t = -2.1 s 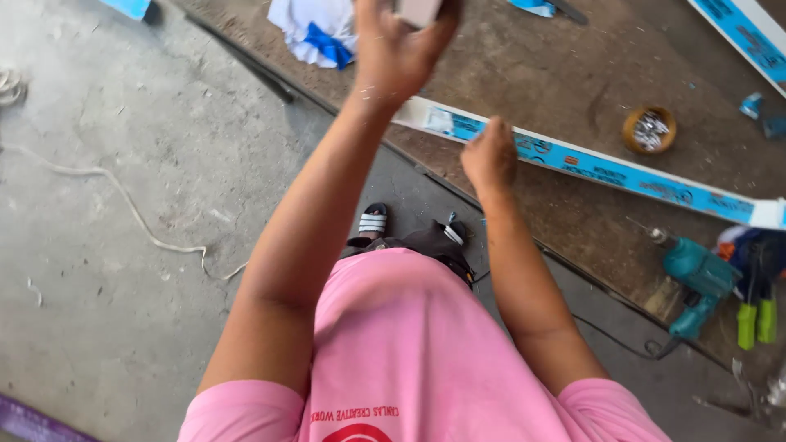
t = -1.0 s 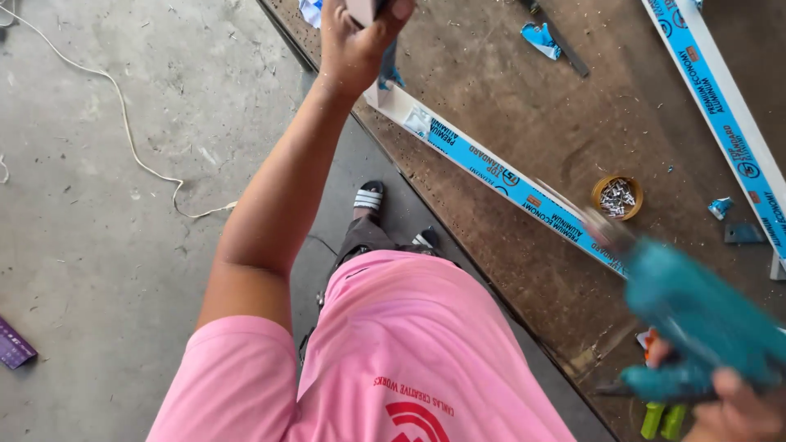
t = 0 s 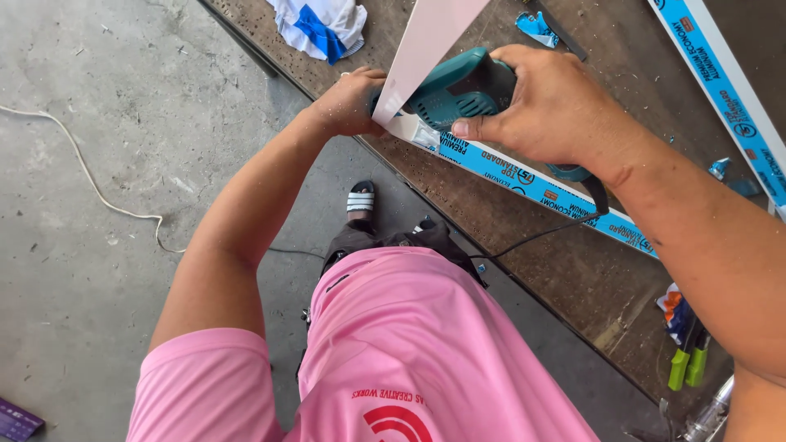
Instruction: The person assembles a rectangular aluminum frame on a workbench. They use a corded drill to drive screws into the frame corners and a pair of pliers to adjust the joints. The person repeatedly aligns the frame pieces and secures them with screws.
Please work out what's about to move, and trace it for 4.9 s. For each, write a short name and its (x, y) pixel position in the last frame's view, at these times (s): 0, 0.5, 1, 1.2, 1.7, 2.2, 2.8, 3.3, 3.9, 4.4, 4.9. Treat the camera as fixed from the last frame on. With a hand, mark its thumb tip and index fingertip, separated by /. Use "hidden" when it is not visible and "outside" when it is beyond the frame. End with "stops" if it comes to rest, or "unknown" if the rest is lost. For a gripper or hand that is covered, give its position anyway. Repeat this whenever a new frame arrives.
right hand: (456, 130)/(474, 87) (457, 135)/(483, 87) (509, 112)/(485, 74) (498, 127)/(488, 79) (516, 122)/(481, 73) (514, 120)/(473, 78) (515, 123)/(464, 74) (514, 126)/(467, 79) (513, 127)/(467, 82) (515, 127)/(464, 85) (515, 133)/(468, 97)

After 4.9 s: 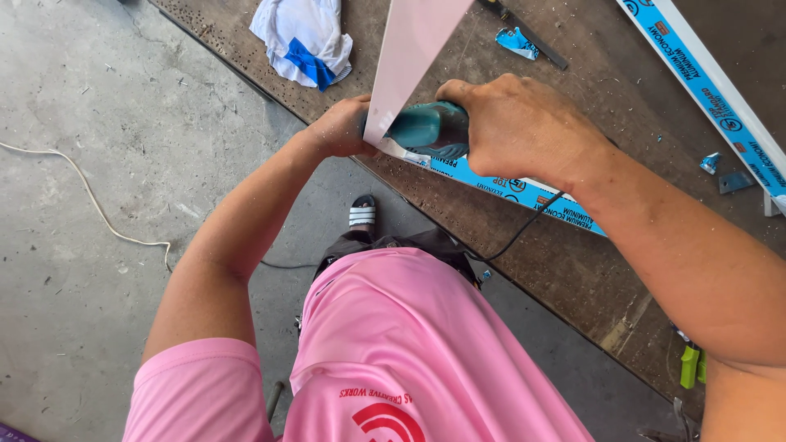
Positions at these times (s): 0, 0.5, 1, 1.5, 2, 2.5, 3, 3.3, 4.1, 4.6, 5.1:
teal corded drill: (432, 129) (434, 120) (429, 124) (426, 124) (565, 92) (541, 114) stops
green-handled rivet pliers: (691, 361) (691, 361) (691, 361) (691, 361) (691, 361) (691, 361) (751, 331) (768, 335) (628, 275) stops
bent aluminum profile with blue film: (464, 173) (465, 172) (462, 175) (459, 173) (472, 172) (471, 169) (458, 175) (498, 175) (529, 179) stops
left hand: (377, 159)/(387, 123) (371, 157)/(383, 116) (372, 158)/(385, 118) (371, 155)/(382, 115) (381, 150)/(385, 113) (376, 149)/(383, 68) (295, 89)/(304, 66) (329, 87)/(355, 67) (403, 104)/(400, 71) (402, 103)/(396, 73) (401, 99)/(393, 49)
right hand: (494, 149)/(449, 116) (489, 140)/(447, 108) (485, 150)/(447, 102) (479, 151)/(444, 108) (576, 101)/(562, 109) (689, 229)/(674, 227) (698, 330)/(740, 339) (713, 317)/(748, 329) (618, 222)/(617, 215) (611, 179)/(610, 174) (630, 188)/(632, 182)

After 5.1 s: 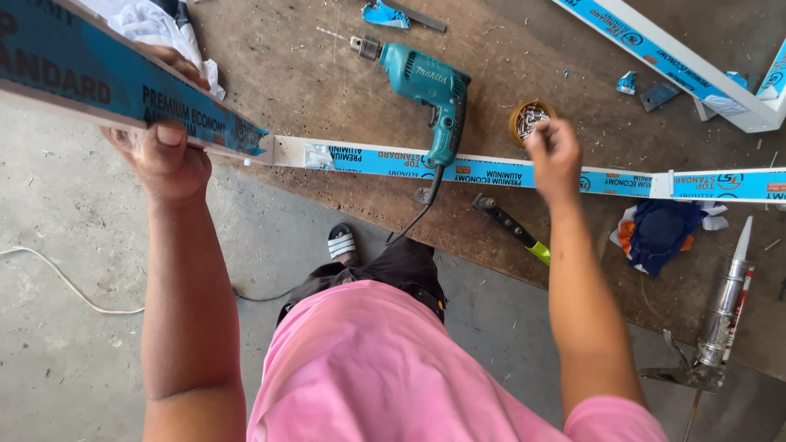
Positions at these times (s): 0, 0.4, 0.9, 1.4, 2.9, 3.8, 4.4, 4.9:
green-handled rivet pliers: (515, 228) (515, 228) (511, 228) (507, 224) (335, 196) (320, 195) stops
bent aluminum profile with blue film: (371, 160) (377, 162) (374, 167) (363, 170) (383, 166) (384, 171) (388, 168) (345, 155)
small silver rivet: (538, 128) (508, 198) hidden hidden hidden hidden hidden hidden
left hand: (171, 122)/(165, 72) (171, 117)/(168, 64) (179, 117)/(161, 63) (201, 107)/(134, 82) (287, 176)/(279, 132) (285, 177)/(277, 132) stops
right hand: (535, 135)/(535, 128) (505, 196)/(505, 194) (485, 229)/(503, 200) (507, 235)/(512, 179) (329, 203)/(333, 192) (309, 193)/(331, 198) (317, 193)/(327, 210) (307, 195)/(346, 193)

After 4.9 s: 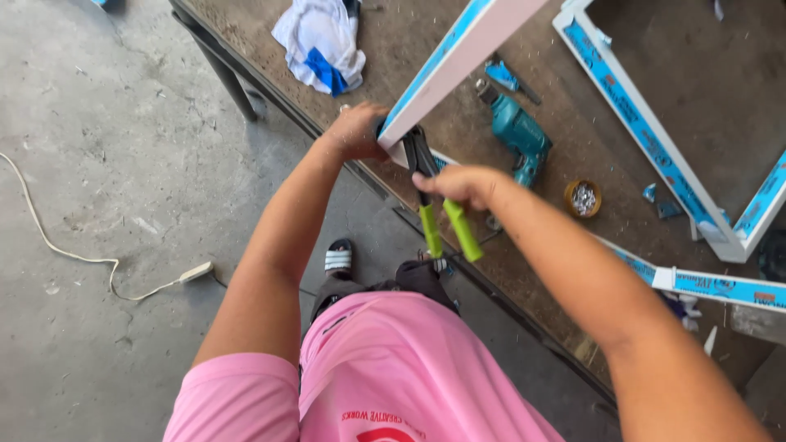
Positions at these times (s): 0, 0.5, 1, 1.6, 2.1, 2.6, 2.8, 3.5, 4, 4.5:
green-handled rivet pliers: (431, 188) (437, 186) (428, 186) (427, 188) (502, 254) (664, 341) (591, 309) (579, 276) stops
bent aluminum profile with blue film: (445, 163) (449, 164) (476, 186) (478, 187) (462, 181) (554, 179) (518, 182) (520, 178) (533, 181) (528, 176)
left hand: (385, 158)/(394, 122) (386, 163)/(395, 123) (386, 162)/(396, 121) (388, 163)/(395, 121) (388, 167)/(394, 124) (487, 10)/outside outside (401, 9)/outside (408, 31)/outside (397, 41)/(414, 2)
right hand: (414, 183)/(435, 195) (420, 183)/(445, 201) (402, 190)/(414, 200) (404, 179)/(411, 200) (485, 263)/(510, 270) (660, 352)/(628, 328) (572, 302)/(587, 293) (575, 187)/(577, 184) (573, 188)/(575, 183) (611, 208)/(605, 194)

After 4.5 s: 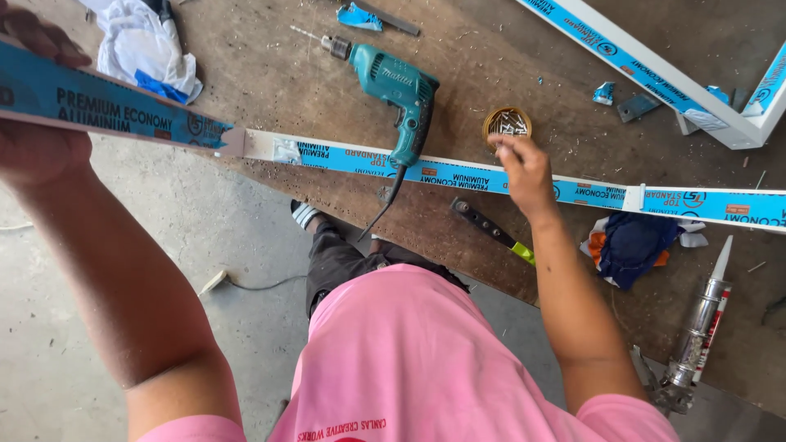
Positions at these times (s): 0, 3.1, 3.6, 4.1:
teal corded drill: (395, 81) (224, 148) (217, 148) (225, 146)
bent aluminum profile with blue film: (338, 157) hidden hidden (108, 183)
right hand: (504, 148)/(496, 132) (227, 184)/(211, 115) (219, 173)/(210, 123) (228, 165)/(228, 133)

